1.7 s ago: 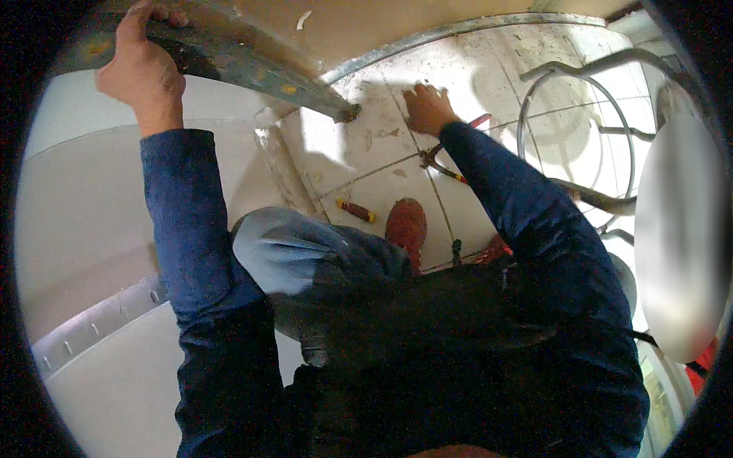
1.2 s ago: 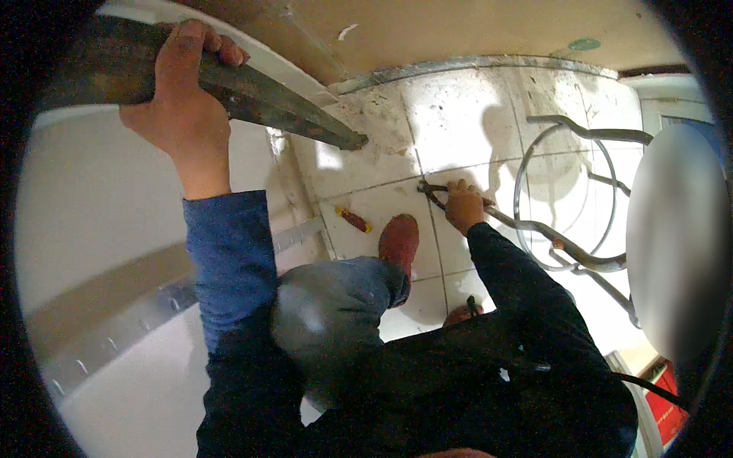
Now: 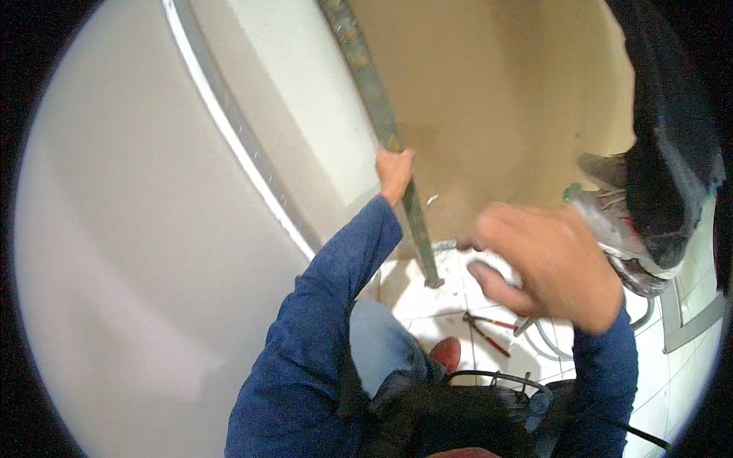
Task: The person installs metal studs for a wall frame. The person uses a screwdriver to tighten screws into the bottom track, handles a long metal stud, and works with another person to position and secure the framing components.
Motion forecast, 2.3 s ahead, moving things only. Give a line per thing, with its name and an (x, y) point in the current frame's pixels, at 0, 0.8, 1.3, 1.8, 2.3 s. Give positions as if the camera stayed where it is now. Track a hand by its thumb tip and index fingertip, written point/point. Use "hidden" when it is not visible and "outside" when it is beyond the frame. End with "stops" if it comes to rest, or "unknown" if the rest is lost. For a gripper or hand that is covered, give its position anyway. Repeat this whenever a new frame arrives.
long gray-green metal stud: (384, 126) (327, 21) (330, 16) (319, 17) (312, 21)
left hand: (412, 152)/(400, 149) (401, 154)/(396, 146) (404, 158)/(401, 151) (392, 153)/(377, 147) (385, 159)/(375, 150)
right hand: (487, 267)/(480, 240) (508, 214)/(507, 194) unknown

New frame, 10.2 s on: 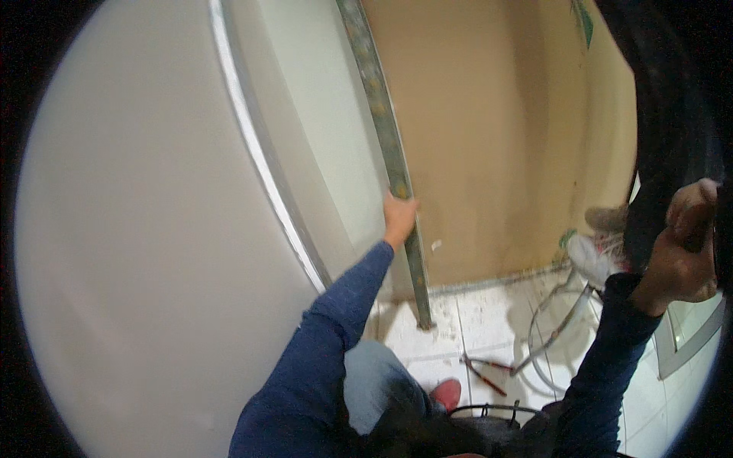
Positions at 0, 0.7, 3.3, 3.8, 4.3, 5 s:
long gray-green metal stud: (392, 155) (360, 67) (411, 259) stops
left hand: (415, 203)/(402, 191) (411, 207)/(401, 191) (396, 224)/(392, 218) (404, 246)/(402, 240) (406, 241)/(404, 241) (404, 251)/(402, 247)

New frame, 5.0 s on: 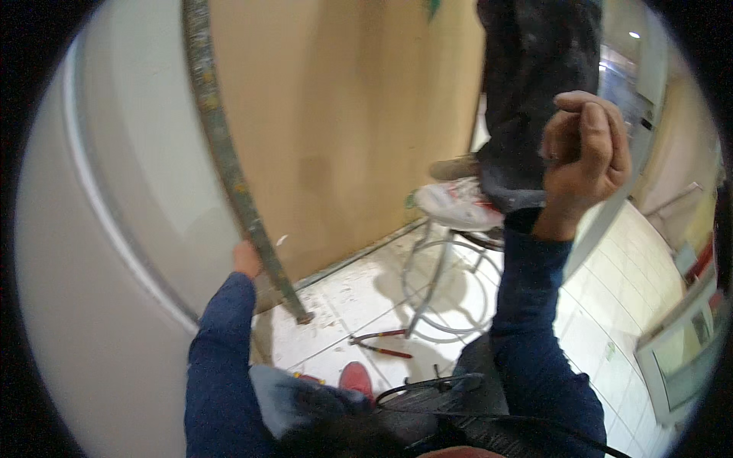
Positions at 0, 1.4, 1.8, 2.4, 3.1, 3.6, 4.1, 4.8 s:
long gray-green metal stud: (227, 166) (227, 166) (227, 166) (272, 211) (268, 176) (286, 208) (287, 276) (230, 221)
left hand: (259, 255)/(256, 252) (249, 250)/(246, 247) (261, 270)/(257, 263) (300, 265)/(292, 271) (306, 264)/(296, 269) (306, 269)/(298, 269) (296, 271)/(286, 269) (297, 273)/(282, 273)

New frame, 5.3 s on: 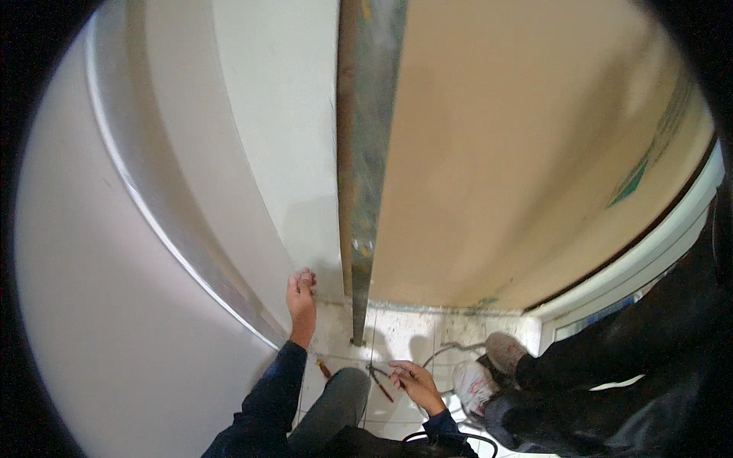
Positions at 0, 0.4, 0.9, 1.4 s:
long gray-green metal stud: (369, 172) (418, 11) outside outside
left hand: (312, 280)/(310, 274) (430, 45)/(374, 26) (418, 91)/(371, 89) (503, 92)/(475, 98)
right hand: (397, 370)/(389, 365) (485, 105)/(467, 100) unknown

